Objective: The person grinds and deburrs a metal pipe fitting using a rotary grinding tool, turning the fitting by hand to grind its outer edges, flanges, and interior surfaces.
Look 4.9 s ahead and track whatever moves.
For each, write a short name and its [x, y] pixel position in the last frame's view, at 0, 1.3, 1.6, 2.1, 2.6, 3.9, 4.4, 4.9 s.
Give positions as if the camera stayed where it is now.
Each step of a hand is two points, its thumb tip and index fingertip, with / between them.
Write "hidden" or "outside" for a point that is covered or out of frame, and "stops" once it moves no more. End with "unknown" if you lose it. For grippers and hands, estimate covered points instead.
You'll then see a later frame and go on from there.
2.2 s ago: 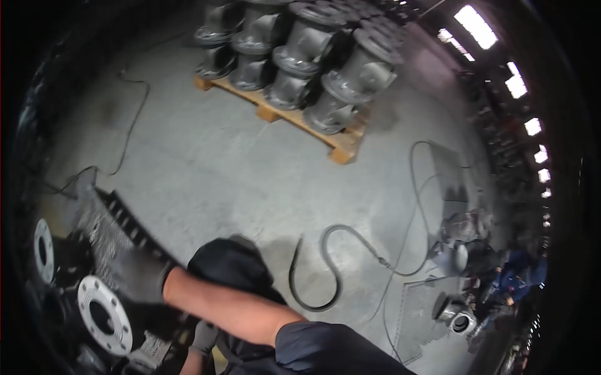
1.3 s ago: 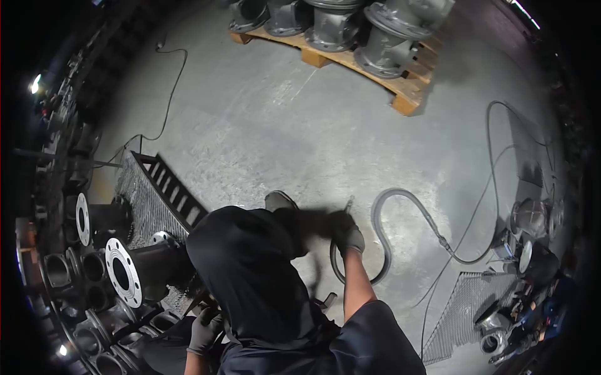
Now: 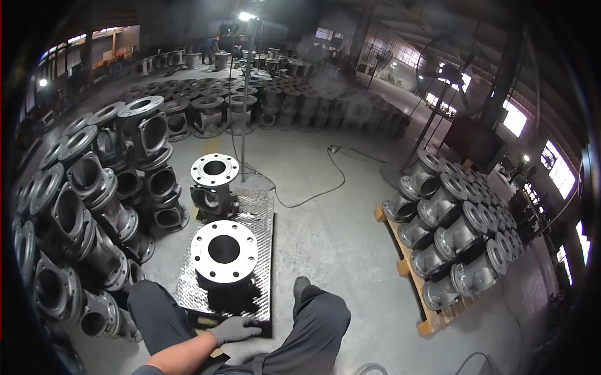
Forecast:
rotary grinder with flexible shaft: hidden [266, 322] [266, 322] [266, 322] [266, 322] [266, 322] [267, 297] [257, 290]
left hand: [261, 333]/[255, 326] [190, 275]/[191, 266] [97, 266]/[106, 248] [101, 226]/[110, 202] [128, 197]/[137, 170] [167, 284]/[170, 266] [234, 333]/[234, 321] [250, 305]/[257, 312]
right hand: [315, 350]/[317, 348] [350, 319]/[349, 317] [455, 298]/[448, 281] [446, 322]/[432, 282] [322, 245]/[313, 220] [337, 276]/[338, 265] [262, 299]/[275, 299] [261, 298]/[254, 297]

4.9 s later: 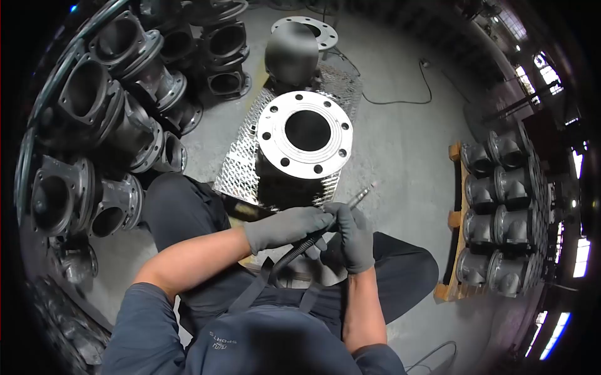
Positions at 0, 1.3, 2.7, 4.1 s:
flanged metal pipe fitting: [300, 150] [298, 157] [322, 177] [260, 175]
rotary grinder with flexible shaft: [349, 204] [348, 140] [377, 183] [343, 173]
left hand: [327, 218]/[328, 227] [255, 115]/[272, 134] [317, 142]/[311, 123] [217, 197]/[216, 170]
right hand: [341, 210]/[331, 207] [352, 136]/[346, 150] [371, 179]/[363, 180] [340, 188]/[342, 174]

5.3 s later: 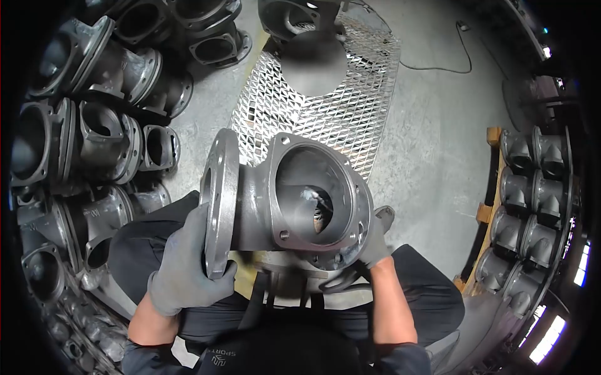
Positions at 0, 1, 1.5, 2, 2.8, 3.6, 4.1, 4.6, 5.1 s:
flanged metal pipe fitting: [286, 202] [288, 202] [282, 200] [279, 210] [298, 252] [298, 257] [298, 256] [300, 260] [301, 261]
rotary grinder with flexible shaft: hidden hidden [367, 225] [398, 220] [339, 314] [308, 317] [306, 312] [307, 319] [313, 319]
left hand: [226, 266]/[218, 200] [227, 264]/[218, 200] [230, 267]/[221, 202] [260, 272]/[240, 216] [308, 323]/[274, 285] [304, 324]/[284, 298] [302, 322]/[282, 301] [306, 321]/[282, 303] [310, 322]/[284, 305]
right hand: [340, 227]/[343, 213] [338, 228]/[338, 216] [340, 230]/[345, 215] [393, 226]/[390, 215] [347, 333]/[349, 301] [318, 343]/[312, 317] [314, 340]/[314, 323] [317, 343]/[317, 314] [324, 342]/[323, 313]

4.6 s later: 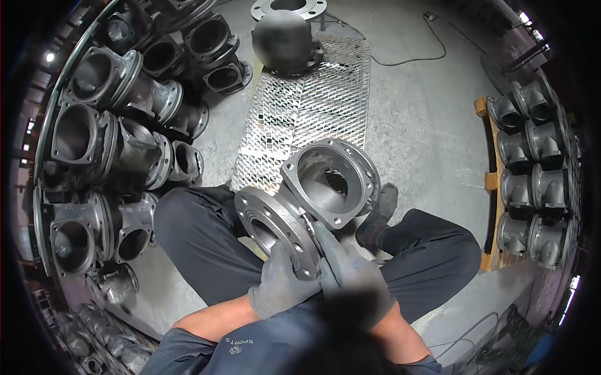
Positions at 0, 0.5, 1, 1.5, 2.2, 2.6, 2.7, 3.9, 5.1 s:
flanged metal pipe fitting: [307, 204] [308, 203] [310, 178] [303, 143] [303, 142] [303, 156] [302, 151] [299, 156] [285, 157]
rotary grinder with flexible shaft: [315, 239] [320, 241] [352, 229] [364, 178] [382, 194] [387, 187] [386, 186] [368, 197] [335, 186]
left hand: [322, 270]/[296, 245] [325, 268]/[297, 245] [317, 236]/[289, 199] [290, 150]/[279, 136] [302, 201]/[277, 133] [274, 215]/[269, 172] [279, 200]/[264, 161] [281, 156]/[264, 136] [244, 133]/[248, 143]
right hand: [327, 268]/[322, 234] [335, 267]/[328, 234] [364, 257]/[362, 223] [370, 193]/[368, 173] [383, 210]/[384, 186] [387, 203]/[388, 183] [386, 203]/[387, 182] [369, 209]/[369, 186] [336, 204]/[337, 175]

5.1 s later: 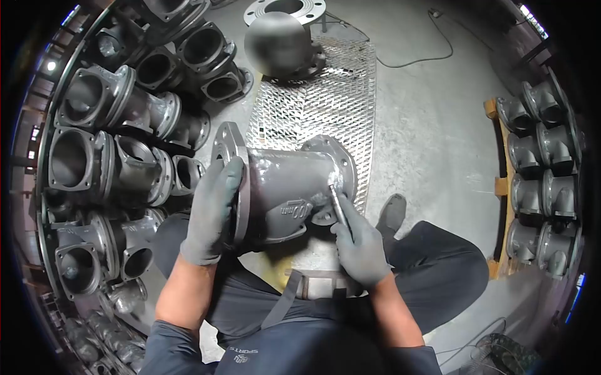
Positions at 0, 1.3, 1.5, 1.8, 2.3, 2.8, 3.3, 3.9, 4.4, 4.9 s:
flanged metal pipe fitting: [282, 190] [285, 189] [282, 188] [280, 189] [280, 189] [280, 189] [279, 186] [275, 167] [279, 170] [275, 181]
rotary grinder with flexible shaft: [339, 211] [338, 216] [329, 209] [329, 212] [328, 209] [331, 204] [345, 214] [317, 212] [338, 159] [299, 195]
left hand: [236, 167]/[242, 174] [255, 173]/[253, 163] [247, 170]/[247, 165] [244, 170]/[246, 164] [242, 168]/[245, 165] [244, 171]/[244, 166] [241, 157]/[240, 167] [246, 156]/[245, 151] [247, 188]/[222, 146] [322, 272]/[314, 257]
right hand: [340, 230]/[341, 199] [338, 234]/[345, 214] [330, 228]/[336, 210] [331, 228]/[335, 209] [338, 229]/[337, 208] [344, 218]/[338, 197] [352, 227]/[348, 206] [292, 223]/[302, 220] [311, 180]/[321, 176] [322, 207]/[306, 186]

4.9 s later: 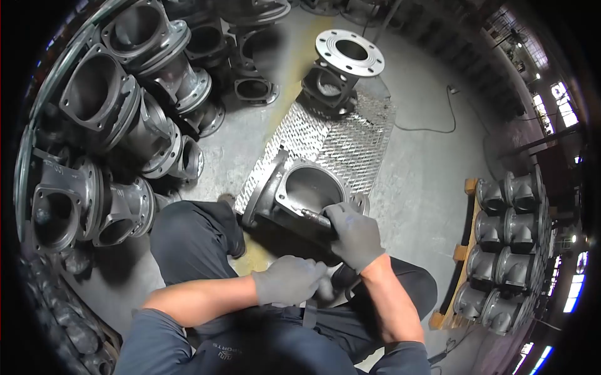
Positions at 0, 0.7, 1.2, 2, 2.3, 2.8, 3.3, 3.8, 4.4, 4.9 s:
flanged metal pipe fitting: [302, 202] [310, 194] [308, 193] [308, 195] [308, 193] [308, 194] [309, 195] [310, 197] [304, 197] [318, 195]
rotary grinder with flexible shaft: [319, 219] [356, 168] [338, 171] [338, 171] [339, 171] [338, 173] [340, 173] [350, 173] [369, 239] [367, 231]
left hand: [318, 288]/[312, 274] [282, 169]/[273, 178] [281, 172]/[272, 175] [280, 165]/[270, 180] [280, 164]/[271, 179] [281, 166]/[272, 181] [280, 168]/[272, 180] [275, 181]/[276, 184] [285, 211]/[275, 199] [306, 228]/[294, 199]
right hand: [335, 235]/[329, 214] [358, 176]/[355, 165] [350, 181]/[341, 168] [347, 180]/[342, 172] [343, 176]/[343, 172] [342, 175]/[344, 173] [345, 179]/[346, 175] [352, 172]/[353, 170] [368, 246]/[366, 237] [357, 233]/[362, 226]

